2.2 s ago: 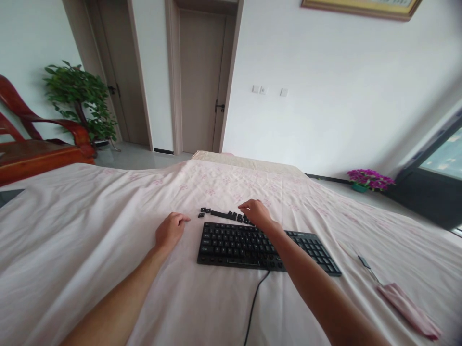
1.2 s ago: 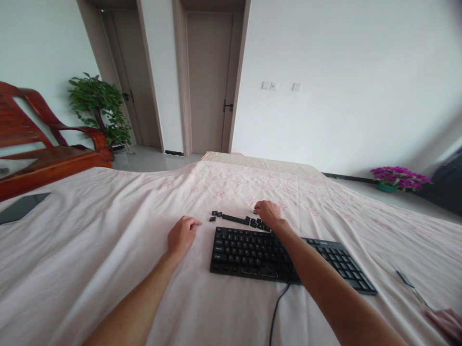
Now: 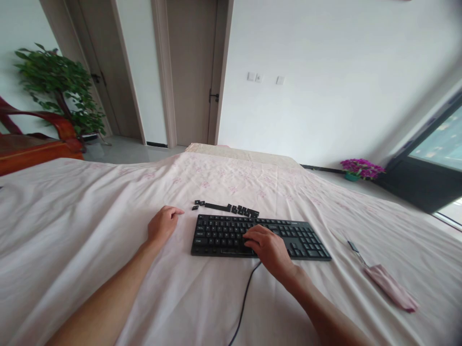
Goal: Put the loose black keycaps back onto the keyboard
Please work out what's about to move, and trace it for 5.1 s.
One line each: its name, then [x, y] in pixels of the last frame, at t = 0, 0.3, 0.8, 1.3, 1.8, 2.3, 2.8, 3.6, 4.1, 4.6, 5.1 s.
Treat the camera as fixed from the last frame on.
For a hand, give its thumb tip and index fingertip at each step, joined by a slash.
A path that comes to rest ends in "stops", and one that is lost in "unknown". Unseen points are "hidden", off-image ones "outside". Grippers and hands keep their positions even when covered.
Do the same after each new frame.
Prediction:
small black keycap: hidden hidden hidden hidden hidden hidden hidden [228, 202] [231, 200] [251, 244] [248, 244]
right hand: [248, 241]/[243, 239] [245, 243]/[240, 242] [248, 247]/[243, 248] [252, 251]/[240, 245] [253, 252]/[239, 243] [249, 230]/[241, 228] [232, 200]/[232, 203] [228, 200]/[229, 200] [232, 199]/[232, 200] [253, 244]/[250, 241] [252, 245]/[249, 245]

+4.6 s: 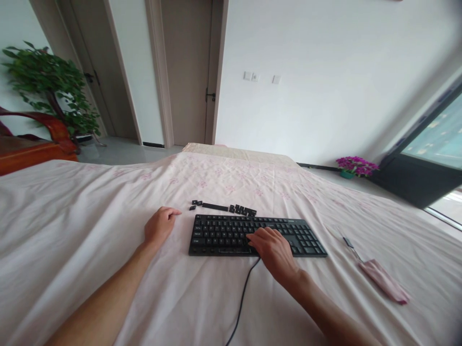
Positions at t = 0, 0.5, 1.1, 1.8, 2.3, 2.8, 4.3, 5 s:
small black keycap: hidden hidden hidden hidden [232, 203] [232, 200] [253, 240] [249, 243]
right hand: [251, 242]/[248, 239] [250, 243]/[246, 243] [258, 252]/[246, 251] [238, 201]/[236, 202] [233, 200]/[233, 200] [232, 200]/[232, 200] [258, 240]/[254, 236] [253, 245]/[250, 243]

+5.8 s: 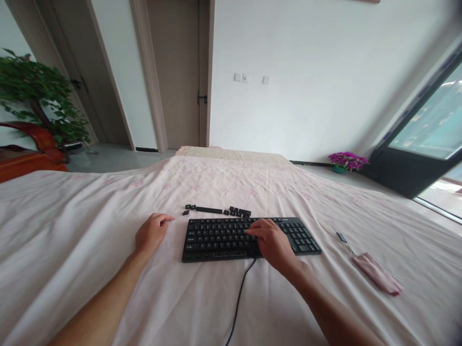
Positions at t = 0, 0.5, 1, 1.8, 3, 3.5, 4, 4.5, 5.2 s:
small black keycap: hidden [233, 208] [230, 209] [229, 205] [251, 244] stops
left hand: [165, 222]/[173, 219] [165, 221]/[173, 219] [150, 199]/[148, 182] [160, 220]/[159, 212] stops
right hand: [260, 234]/[244, 232] [235, 202]/[234, 205] [232, 205]/[231, 206] [230, 204]/[229, 204] [254, 245]/[250, 242] [262, 254]/[250, 246] [251, 207]/[244, 206] [237, 204]/[236, 203] [242, 205]/[239, 204]

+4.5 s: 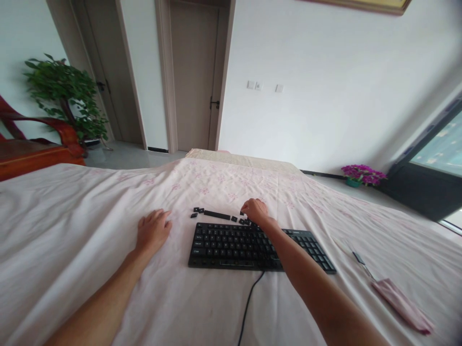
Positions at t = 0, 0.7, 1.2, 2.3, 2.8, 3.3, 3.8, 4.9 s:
small black keycap: [243, 212] [249, 212] [267, 256] [262, 256] [262, 256] [262, 256] [262, 256] hidden
long black keycap: [254, 220] [254, 220] [254, 220] [254, 220] [254, 220] [262, 217] [261, 215] [282, 255]
right hand: [246, 211]/[244, 210] [251, 213]/[248, 211] [272, 258]/[266, 253] [279, 255]/[266, 254] [258, 217]/[257, 217] [267, 215]/[265, 216] [263, 217]/[259, 214] [285, 260]/[278, 257]

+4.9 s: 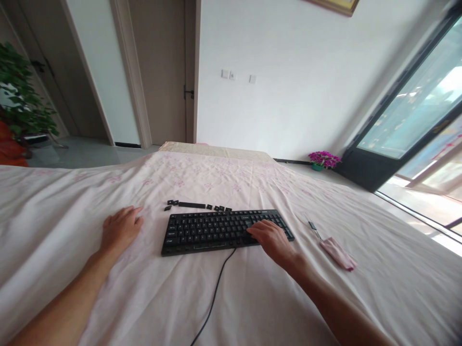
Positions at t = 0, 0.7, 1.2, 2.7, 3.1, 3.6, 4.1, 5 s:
left hand: [140, 217]/[141, 209] [140, 217]/[141, 209] [140, 217]/[141, 209] [164, 226]/[175, 221] [162, 211]/[165, 203] [166, 210]/[168, 206] [161, 212]/[167, 204] [155, 209]/[162, 206]
right hand: [252, 235]/[247, 234] [249, 236]/[245, 234] [253, 236]/[248, 237] [283, 219]/[282, 212] [226, 206]/[221, 206] [217, 195]/[213, 194] [220, 199]/[217, 198] [228, 201]/[225, 202]

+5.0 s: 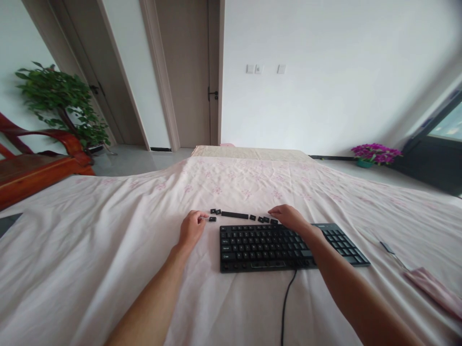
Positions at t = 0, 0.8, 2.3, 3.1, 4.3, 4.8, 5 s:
small black keycap: [212, 219] [207, 217] [227, 262] [226, 266] stops
right hand: [273, 214]/[269, 213] [271, 213]/[268, 213] [229, 264]/[226, 260] [231, 274]/[229, 278] [233, 269]/[232, 273] [234, 278]/[229, 281] [233, 284]/[230, 288]

